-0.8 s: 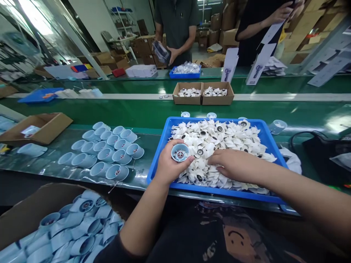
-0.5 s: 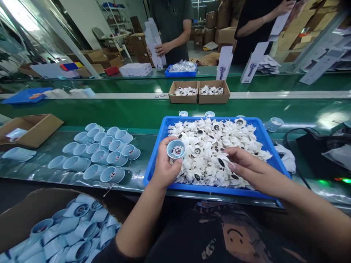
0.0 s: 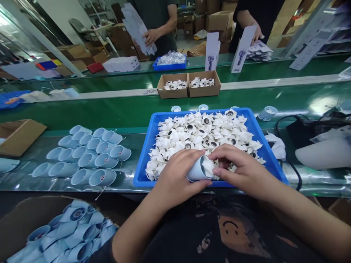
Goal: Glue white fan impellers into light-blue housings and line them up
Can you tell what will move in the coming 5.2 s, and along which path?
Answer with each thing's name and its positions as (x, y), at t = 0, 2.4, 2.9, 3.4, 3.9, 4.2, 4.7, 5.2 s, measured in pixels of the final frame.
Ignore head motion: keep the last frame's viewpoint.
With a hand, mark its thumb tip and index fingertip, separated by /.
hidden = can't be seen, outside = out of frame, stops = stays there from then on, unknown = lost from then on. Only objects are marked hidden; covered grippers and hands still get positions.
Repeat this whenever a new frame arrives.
white glue dispenser with black tape: (328, 154) outside outside outside (344, 167) stops
light-blue fan housing: hidden (239, 177) (246, 187) (204, 160) (184, 152) (184, 153) (184, 153) (188, 149)
white fan impeller: hidden hidden hidden hidden hidden hidden (244, 143) (226, 147)
left hand: (211, 184)/(208, 156) (247, 196)/(248, 156) (270, 206)/(257, 171) (220, 169)/(211, 148) (198, 157)/(189, 143) (196, 158)/(188, 144) (196, 158)/(187, 145) (191, 158)/(190, 139)

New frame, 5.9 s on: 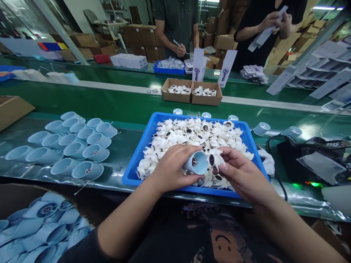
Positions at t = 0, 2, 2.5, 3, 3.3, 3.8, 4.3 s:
white glue dispenser with black tape: (338, 199) hidden hidden outside (333, 135) (331, 150) (330, 160)
light-blue fan housing: hidden (135, 114) (183, 159) (234, 187) (236, 191) (195, 156) (182, 150)
left hand: (203, 175)/(204, 152) (141, 118)/(127, 99) (185, 171)/(190, 147) (249, 210)/(248, 178) (252, 209)/(242, 182) (205, 167)/(203, 146) (191, 156)/(187, 141)

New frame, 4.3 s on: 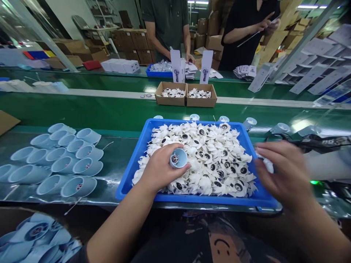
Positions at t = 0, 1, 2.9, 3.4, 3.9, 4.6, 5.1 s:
white glue dispenser with black tape: (331, 165) (331, 165) hidden hidden (342, 160) (335, 180) (332, 192)
light-blue fan housing: (178, 159) (191, 167) hidden hidden hidden hidden hidden
light-blue fan housing: hidden hidden (116, 120) (164, 168) (238, 215) (192, 172) (175, 163)
left hand: (188, 164)/(183, 148) (196, 176)/(195, 156) (117, 118)/(110, 112) (167, 178)/(171, 150) (263, 248)/(250, 204) (203, 184)/(199, 156) (187, 170)/(181, 153)

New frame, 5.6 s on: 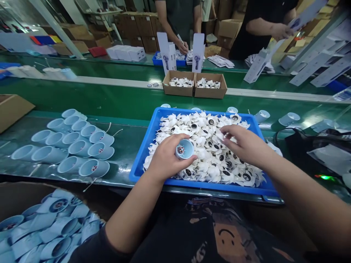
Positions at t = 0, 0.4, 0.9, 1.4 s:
light-blue fan housing: (184, 149) (199, 158) (213, 169) (223, 174)
white fan impeller: hidden (234, 155) (232, 161) (230, 168)
left hand: (195, 156)/(189, 139) (205, 165)/(202, 144) (211, 173)/(222, 153) (222, 175)/(232, 160)
right hand: (224, 139)/(220, 134) (243, 158)/(232, 154) (221, 170)/(214, 161) (222, 173)/(210, 151)

